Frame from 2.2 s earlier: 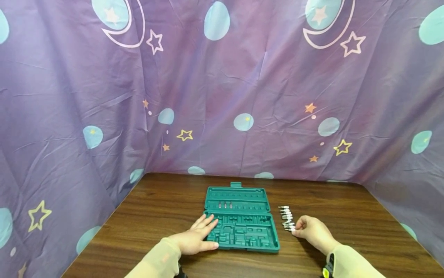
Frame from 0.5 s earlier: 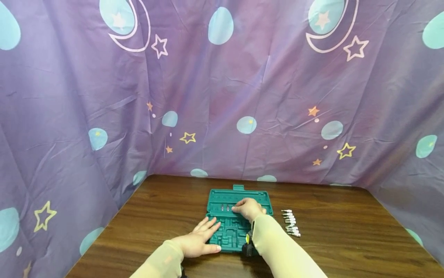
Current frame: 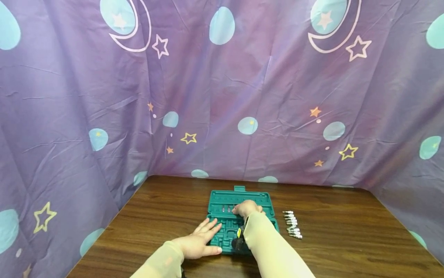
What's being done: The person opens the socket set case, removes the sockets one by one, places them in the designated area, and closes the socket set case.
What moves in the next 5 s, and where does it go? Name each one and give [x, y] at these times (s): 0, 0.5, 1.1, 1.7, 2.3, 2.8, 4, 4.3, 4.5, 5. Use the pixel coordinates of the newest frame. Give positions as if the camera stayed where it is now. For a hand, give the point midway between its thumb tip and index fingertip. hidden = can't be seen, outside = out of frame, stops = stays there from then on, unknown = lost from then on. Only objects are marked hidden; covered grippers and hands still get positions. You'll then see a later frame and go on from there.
small silver bit socket: [234, 210] [235, 208] [259, 212] [289, 226] [297, 239] stops
small silver bit socket: [229, 209] [229, 209] [229, 209] [229, 209] [229, 209] [229, 209] [228, 210] [229, 209] [230, 205] [258, 208]
right hand: [242, 208] [240, 205] [263, 210] [294, 224] [304, 237] [307, 236] [236, 206] [234, 207] [235, 203] [262, 207]

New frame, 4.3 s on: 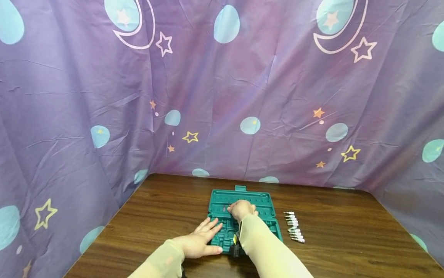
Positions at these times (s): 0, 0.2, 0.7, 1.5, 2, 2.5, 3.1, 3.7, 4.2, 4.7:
small silver bit socket: [230, 208] [231, 205] [259, 209] [300, 240] [300, 244] stops
small silver bit socket: [224, 208] [224, 208] [224, 208] [224, 208] [224, 208] [224, 208] [224, 208] [224, 209] [224, 208] [237, 201]
right hand: [235, 207] [236, 203] [263, 207] [307, 239] [308, 242] [292, 222] [235, 205] [233, 206] [230, 204] [242, 198]

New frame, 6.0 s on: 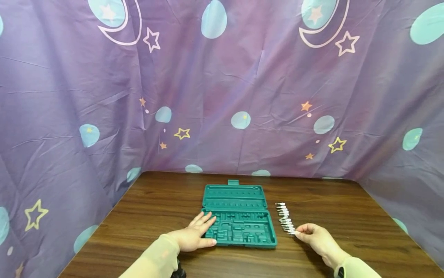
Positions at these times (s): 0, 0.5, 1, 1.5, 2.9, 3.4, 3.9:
right hand: [299, 230] [300, 231] [292, 210] [263, 182] [262, 185] [265, 229] unknown

